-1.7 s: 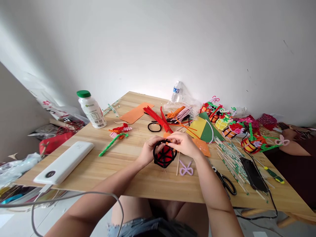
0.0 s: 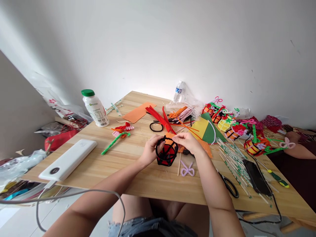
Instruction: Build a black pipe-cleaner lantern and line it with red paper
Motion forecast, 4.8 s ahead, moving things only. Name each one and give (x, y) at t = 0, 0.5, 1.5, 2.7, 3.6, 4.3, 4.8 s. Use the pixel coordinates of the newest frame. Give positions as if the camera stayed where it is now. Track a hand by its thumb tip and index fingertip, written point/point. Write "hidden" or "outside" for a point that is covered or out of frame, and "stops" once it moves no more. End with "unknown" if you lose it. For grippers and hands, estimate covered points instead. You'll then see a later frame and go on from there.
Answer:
right hand: (171, 138)/(171, 140) (172, 136)/(173, 141) (171, 159)/(171, 150) (172, 158)/(170, 157) (171, 160)/(167, 159) (171, 159)/(166, 157) (168, 162)/(164, 158)

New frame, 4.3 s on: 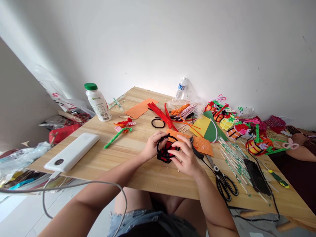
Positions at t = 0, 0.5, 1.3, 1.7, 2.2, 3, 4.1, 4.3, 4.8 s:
right hand: (173, 156)/(168, 153) (170, 158)/(166, 154) (172, 156)/(169, 156) (173, 157)/(167, 160) (173, 157)/(167, 162) (170, 163)/(169, 159) (173, 162)/(169, 159) (177, 156)/(170, 159) (173, 158)/(169, 161)

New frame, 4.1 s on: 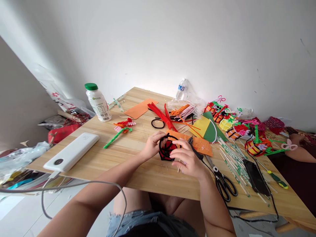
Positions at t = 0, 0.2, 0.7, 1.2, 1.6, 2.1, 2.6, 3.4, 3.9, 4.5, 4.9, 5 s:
black pipe-cleaner lantern frame with red paper base: (169, 148) (169, 148) (168, 149) (168, 149) (168, 150) (168, 149) (168, 149) (166, 152) (165, 152) stops
right hand: (172, 162)/(169, 159) (177, 157)/(169, 159) (173, 158)/(168, 162) (173, 159)/(169, 160) (170, 163)/(168, 161) (169, 161)/(167, 160) (170, 158)/(169, 160) (172, 139)/(170, 138) (171, 137)/(170, 137) (173, 137)/(168, 137) (170, 140)/(164, 137) (170, 140)/(164, 137)

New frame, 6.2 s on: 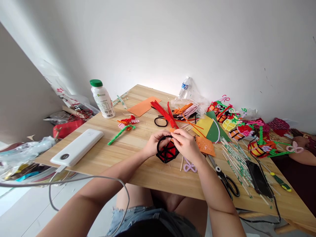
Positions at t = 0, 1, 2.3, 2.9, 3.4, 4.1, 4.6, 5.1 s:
black pipe-cleaner lantern frame with red paper base: (168, 149) (170, 150) (167, 151) (167, 151) (167, 151) (178, 139) (177, 139) (174, 137)
right hand: (175, 137)/(168, 135) (175, 139)/(174, 143) (173, 139)/(174, 141) (174, 139)/(174, 142) (174, 137)/(172, 142) (186, 129)/(186, 132) (183, 129)/(182, 131) (182, 133)/(177, 130)

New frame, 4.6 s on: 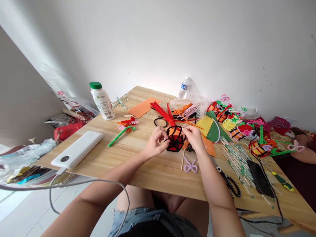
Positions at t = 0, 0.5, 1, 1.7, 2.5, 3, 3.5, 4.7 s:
right hand: (183, 129)/(182, 132) (181, 133)/(177, 130) (175, 141)/(172, 138) (174, 140)/(172, 140) (173, 142)/(169, 142) (174, 143)/(171, 147) (172, 142)/(170, 147) (171, 147)/(167, 148)

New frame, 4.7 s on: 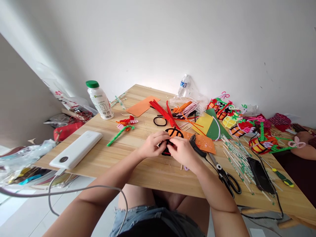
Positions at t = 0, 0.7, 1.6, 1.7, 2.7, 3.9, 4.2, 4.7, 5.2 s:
left hand: (166, 142)/(172, 140) (163, 137)/(167, 135) (171, 140)/(171, 143) (170, 138)/(169, 142) (164, 133)/(170, 131) (173, 140)/(173, 140) (172, 139)/(173, 140) (172, 138)/(174, 138) (172, 138)/(173, 136)
right hand: (170, 145)/(166, 146) (179, 136)/(175, 132) (179, 133)/(174, 132) (179, 136)/(173, 134) (176, 138)/(179, 139) (179, 133)/(176, 134) (175, 155)/(171, 151) (172, 159)/(171, 143) (171, 157)/(167, 147)

